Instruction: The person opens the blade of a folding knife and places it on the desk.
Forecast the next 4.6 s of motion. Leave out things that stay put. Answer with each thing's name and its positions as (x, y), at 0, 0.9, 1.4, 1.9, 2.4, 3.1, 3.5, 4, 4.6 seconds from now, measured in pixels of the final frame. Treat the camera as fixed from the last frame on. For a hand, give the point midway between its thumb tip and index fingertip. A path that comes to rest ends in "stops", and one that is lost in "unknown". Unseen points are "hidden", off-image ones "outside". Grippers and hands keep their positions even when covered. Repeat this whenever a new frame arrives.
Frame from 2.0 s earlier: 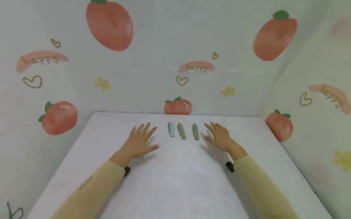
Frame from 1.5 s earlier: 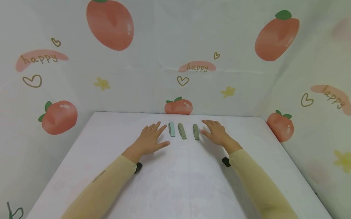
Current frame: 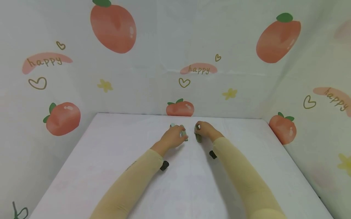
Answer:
olive green folding knife: (198, 134) (198, 139) (197, 139) (196, 144) (196, 148) (195, 149) (195, 148) (191, 148) (188, 146)
left hand: (185, 134) (192, 138) (194, 140) (194, 144) (193, 147) (190, 146) (186, 144) (181, 141) (177, 139)
right hand: (194, 130) (196, 130) (196, 130) (194, 134) (194, 136) (196, 137) (199, 138) (201, 141) (202, 144)

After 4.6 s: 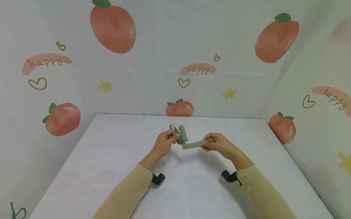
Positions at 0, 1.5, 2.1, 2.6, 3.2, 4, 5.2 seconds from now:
olive green folding knife: (188, 146) (187, 150) (186, 140) (185, 135) (185, 139) (188, 146) (198, 147)
left hand: (176, 139) (173, 144) (169, 138) (169, 136) (169, 141) (171, 150) (176, 143)
right hand: (202, 144) (198, 144) (199, 138) (199, 135) (199, 138) (202, 146) (213, 148)

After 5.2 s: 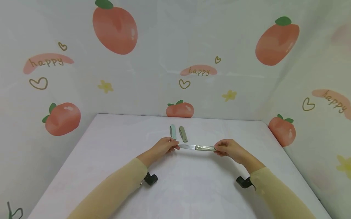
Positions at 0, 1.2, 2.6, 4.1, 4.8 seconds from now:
olive green folding knife: (199, 148) (214, 156) (213, 156) stops
olive green folding knife: (183, 134) (183, 134) (186, 134) (190, 135) (193, 142)
left hand: (176, 144) (180, 130) (181, 138) (187, 140) (190, 146)
right hand: (213, 149) (228, 156) (228, 154) (202, 136) (196, 137)

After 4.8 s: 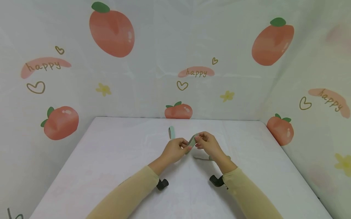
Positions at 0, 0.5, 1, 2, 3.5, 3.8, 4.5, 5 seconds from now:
olive green folding knife: (191, 143) (190, 149) (189, 157) (189, 156) (188, 158) (188, 159) (186, 142) (186, 134)
left hand: (189, 148) (188, 151) (187, 153) (181, 149) (174, 151) (173, 151) (169, 139) (169, 134)
right hand: (194, 137) (191, 142) (187, 146) (192, 144) (196, 150) (197, 152) (199, 139) (201, 134)

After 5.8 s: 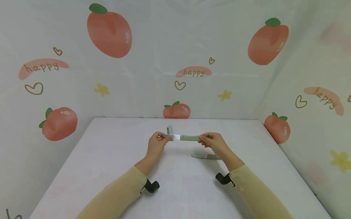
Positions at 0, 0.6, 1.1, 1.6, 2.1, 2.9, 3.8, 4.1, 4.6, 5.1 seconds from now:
olive green folding knife: (184, 137) (184, 144) (185, 145) (186, 145) (187, 147) stops
left hand: (167, 137) (167, 145) (168, 146) (168, 143) (166, 136) (167, 131) (164, 137) (164, 139) (163, 141) (166, 141)
right hand: (198, 138) (199, 144) (199, 146) (200, 146) (200, 148) (201, 149) (201, 147) (199, 145) (192, 142) (185, 140)

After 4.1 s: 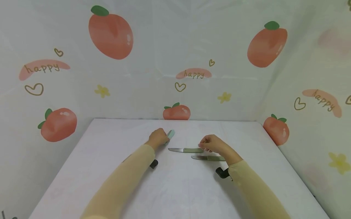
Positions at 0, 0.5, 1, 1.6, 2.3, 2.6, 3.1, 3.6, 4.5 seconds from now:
light blue folding knife: (169, 136) (169, 137) (171, 137) (177, 139) (178, 152) (177, 156) (178, 156) (178, 154) (180, 147)
left hand: (164, 141) (163, 142) (166, 142) (172, 146) (175, 152) (175, 155) (174, 153) (172, 150) (167, 142)
right hand: (199, 147) (192, 144) (185, 141) (182, 140) (177, 144) (174, 147) (176, 147) (180, 144) (189, 140)

